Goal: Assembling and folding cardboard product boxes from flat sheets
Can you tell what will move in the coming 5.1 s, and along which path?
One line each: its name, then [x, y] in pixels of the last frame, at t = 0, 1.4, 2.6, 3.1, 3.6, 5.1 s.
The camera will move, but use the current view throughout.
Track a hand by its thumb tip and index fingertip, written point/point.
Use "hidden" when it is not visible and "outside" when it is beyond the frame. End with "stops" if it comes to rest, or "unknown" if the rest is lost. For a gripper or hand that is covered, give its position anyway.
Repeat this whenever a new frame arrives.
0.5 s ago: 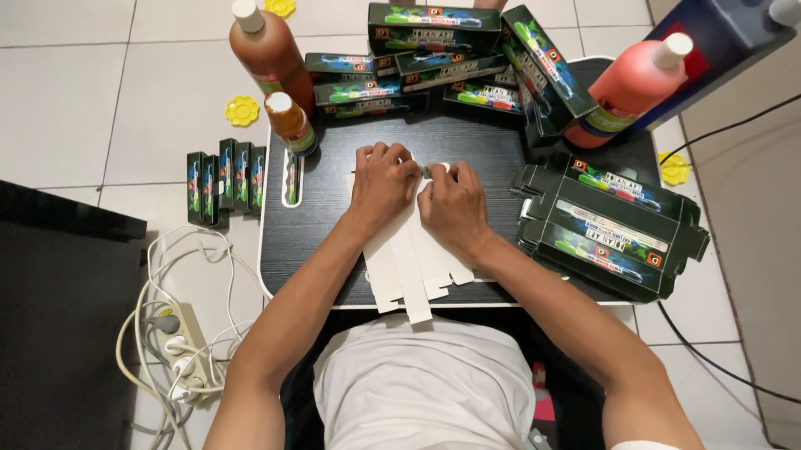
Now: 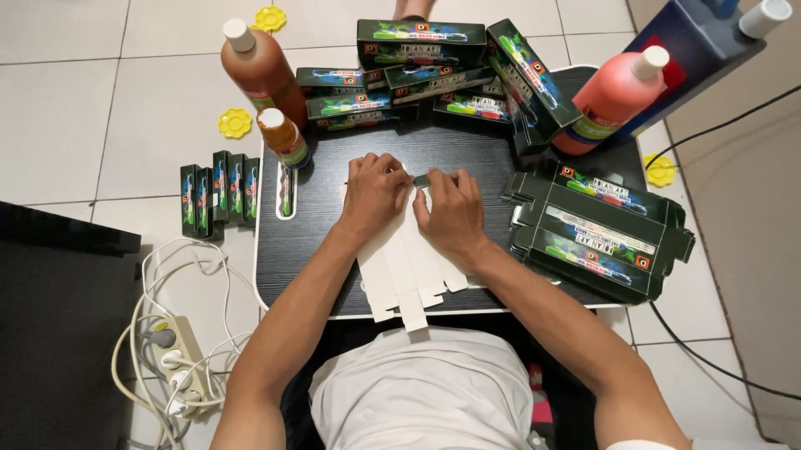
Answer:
flat unfolded cardboard box sheet, white side up: [403, 250] [406, 243] [404, 245] [406, 247] [414, 198] [416, 239]
left hand: [407, 181]/[406, 187] [410, 176]/[410, 181] [400, 164]/[406, 180] [403, 176]/[408, 181] [405, 164]/[359, 123] [409, 179]/[403, 170]
right hand: [422, 189]/[427, 178] [426, 180]/[426, 176] [433, 184]/[423, 175] [424, 181]/[421, 177] [480, 140]/[485, 126] [438, 189]/[437, 180]

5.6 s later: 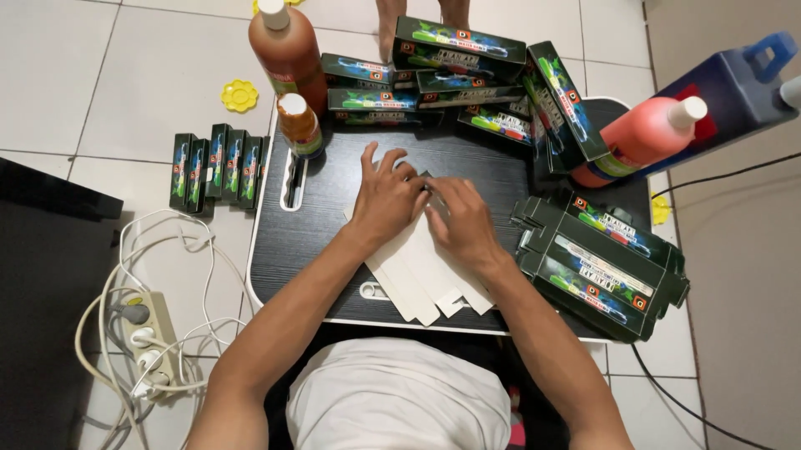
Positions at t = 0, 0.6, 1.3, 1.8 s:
left hand: [425, 192]/[421, 184] [421, 189]/[413, 194] [420, 188]/[403, 193] [419, 181]/[400, 194]
right hand: [430, 204]/[424, 184] [425, 211]/[419, 180] [426, 199]/[422, 175] [413, 205]/[431, 169]

